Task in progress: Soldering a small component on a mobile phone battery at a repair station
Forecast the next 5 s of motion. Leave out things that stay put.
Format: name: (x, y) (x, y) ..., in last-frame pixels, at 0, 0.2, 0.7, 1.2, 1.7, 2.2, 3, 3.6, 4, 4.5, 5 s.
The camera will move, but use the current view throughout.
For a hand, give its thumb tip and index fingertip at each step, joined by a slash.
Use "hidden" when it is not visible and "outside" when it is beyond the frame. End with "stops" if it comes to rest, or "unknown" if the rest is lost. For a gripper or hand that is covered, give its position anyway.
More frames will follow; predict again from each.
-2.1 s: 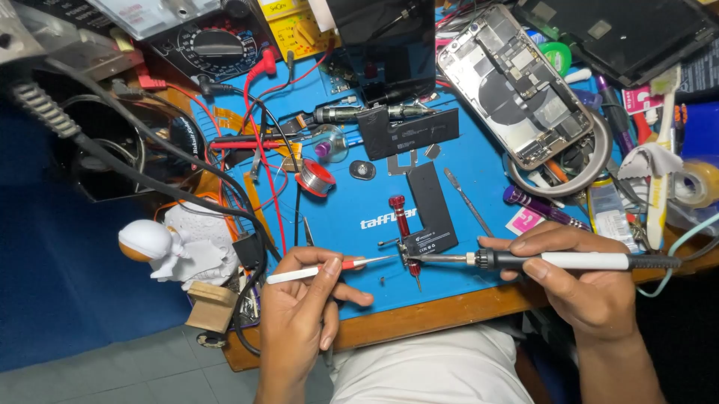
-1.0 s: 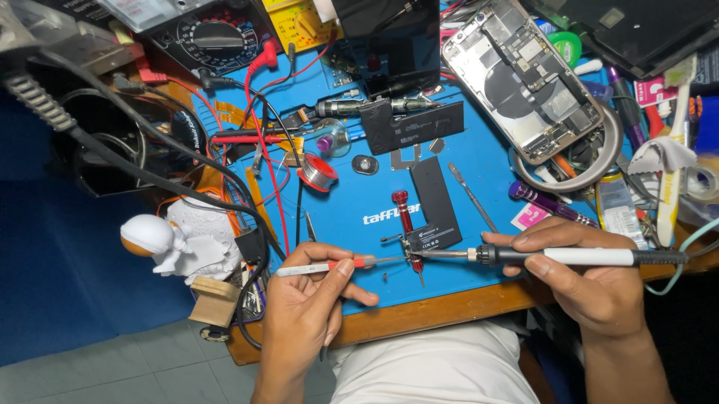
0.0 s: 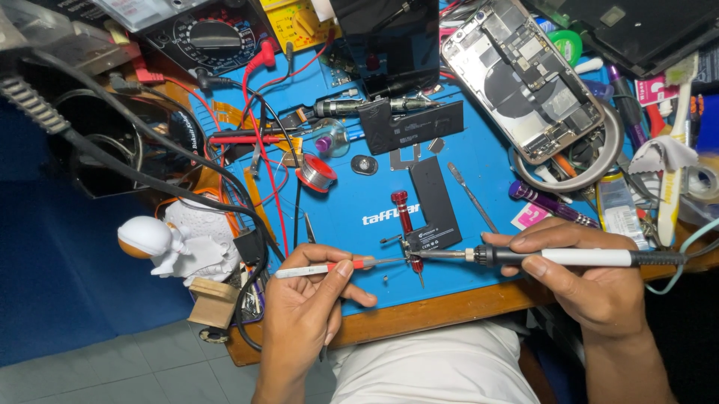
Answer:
black and white soldering iron: (545, 257) (545, 257) (545, 258) (545, 258) (545, 257) (544, 257) (545, 257) (544, 256) (545, 257) (558, 261) (568, 310)
right hand: (528, 263)/(516, 247) (526, 262)/(515, 249) (529, 264)/(517, 248) (529, 264)/(518, 248) (527, 263)/(518, 247) (528, 264)/(517, 247) (527, 265)/(517, 248) (527, 264)/(517, 249) (526, 264)/(515, 248) (548, 267)/(533, 238) (568, 319)/(550, 292)

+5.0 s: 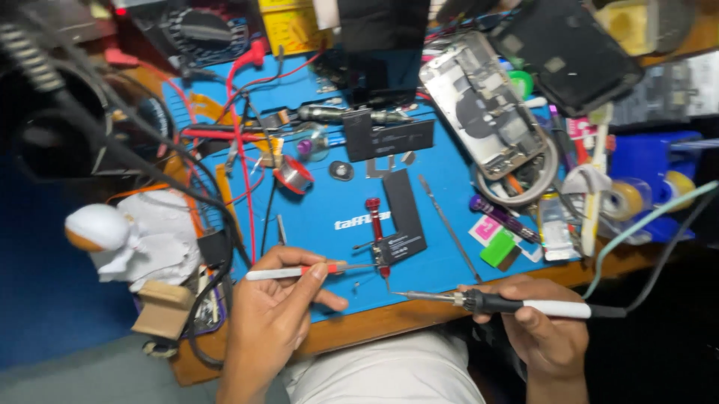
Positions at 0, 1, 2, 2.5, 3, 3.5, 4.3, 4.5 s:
black and white soldering iron: (521, 306) outside (496, 290) stops
right hand: (522, 314)/(506, 291) outside (492, 296)/(485, 281) (488, 295)/(483, 276) stops

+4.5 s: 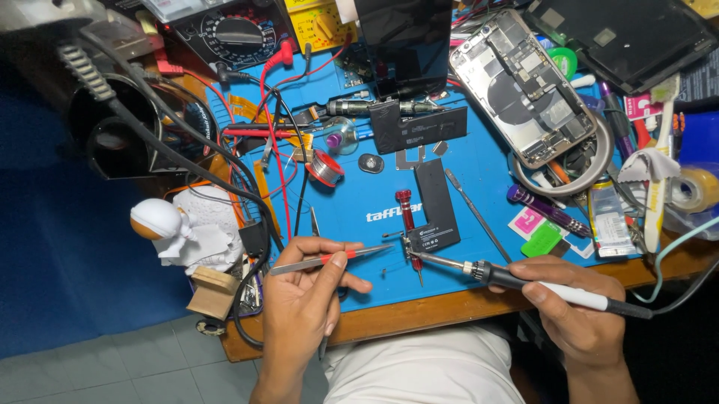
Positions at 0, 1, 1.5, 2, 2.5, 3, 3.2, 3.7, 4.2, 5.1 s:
black and white soldering iron: (532, 286) (533, 283) (539, 280) (540, 282) (544, 285) (546, 284) stops
red and silver tweezers: (333, 259) (302, 248) (341, 200) (287, 209) (331, 258) (352, 240) stops
red spool of solder wire: (325, 168) (325, 168) (325, 168) (325, 168) (325, 168) (325, 168) (325, 168) (325, 168) (327, 175) (339, 184)
left hand: (340, 256)/(343, 254) (316, 233)/(299, 214) (364, 197)/(347, 196) (297, 195)/(274, 202) (331, 257)/(304, 256) (324, 214)/(290, 198) (351, 198)/(299, 157) (270, 238)/(301, 198) (268, 249)/(276, 253) (335, 266)/(335, 264)
right hand: (526, 290)/(517, 269) (525, 286)/(515, 265) (538, 282)/(524, 264) (543, 284)/(529, 263) (554, 288)/(539, 272) (552, 286)/(537, 267) (551, 287)/(538, 267) (553, 284)/(537, 265) (555, 289)/(539, 273) (562, 287)/(542, 269)

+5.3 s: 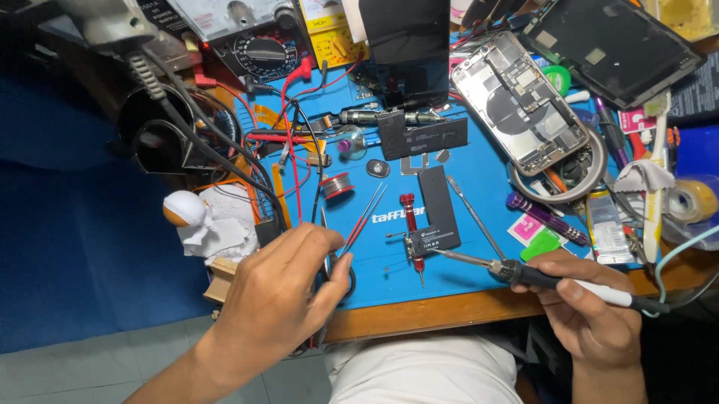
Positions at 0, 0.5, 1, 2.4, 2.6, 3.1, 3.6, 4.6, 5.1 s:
black and white soldering iron: (555, 282) (562, 276) (561, 276) (540, 279) stops
red spool of solder wire: (336, 186) (334, 197) (331, 209) stops
left hand: (343, 254)/(337, 250) (321, 268)/(334, 253) (325, 277)/(312, 291) (388, 264)/(392, 265) (389, 264)/(393, 264) stops
right hand: (563, 288)/(546, 270) (575, 281)/(551, 260) (571, 280)/(553, 264) (534, 281)/(519, 263) stops

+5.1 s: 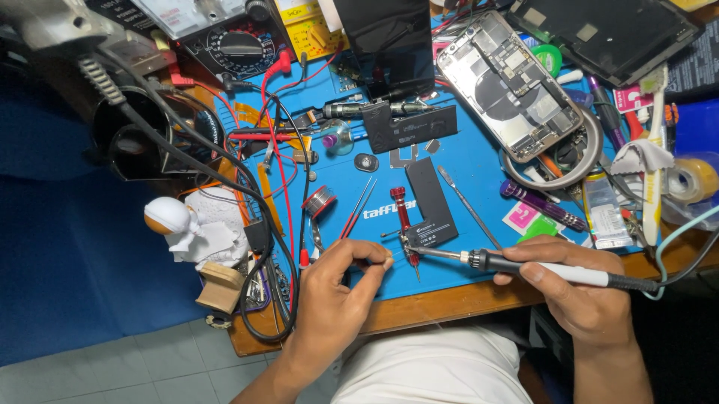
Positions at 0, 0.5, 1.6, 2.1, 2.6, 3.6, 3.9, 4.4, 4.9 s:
black and white soldering iron: (535, 268) (536, 269) (533, 269) (534, 269) (535, 269) (534, 269) (534, 264) (533, 253) (532, 253)
left hand: (383, 261)/(385, 260) (387, 260)/(387, 259) (382, 259)/(384, 258) (398, 273)/(392, 258) (396, 264)/(392, 261) (390, 266)/(383, 260) (373, 251)/(366, 220) (368, 260)/(360, 230) (362, 255)/(367, 256)
right hand: (525, 271)/(510, 254) (526, 271)/(512, 254) (526, 270)/(511, 253) (525, 272)/(511, 251) (525, 271)/(511, 252) (527, 271)/(512, 252) (536, 264)/(522, 243) (530, 252)/(515, 234) (529, 253)/(515, 236)

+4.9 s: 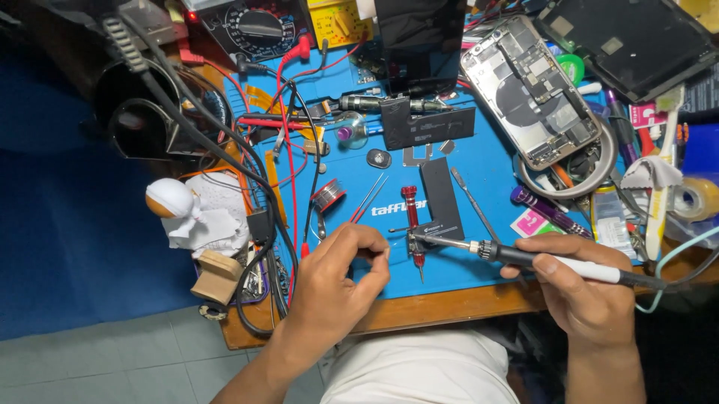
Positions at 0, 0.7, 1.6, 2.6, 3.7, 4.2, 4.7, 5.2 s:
left hand: (375, 253)/(381, 254) (380, 249)/(382, 254) (381, 249)/(383, 253) (393, 241)/(393, 223) (391, 238)/(382, 232) stops

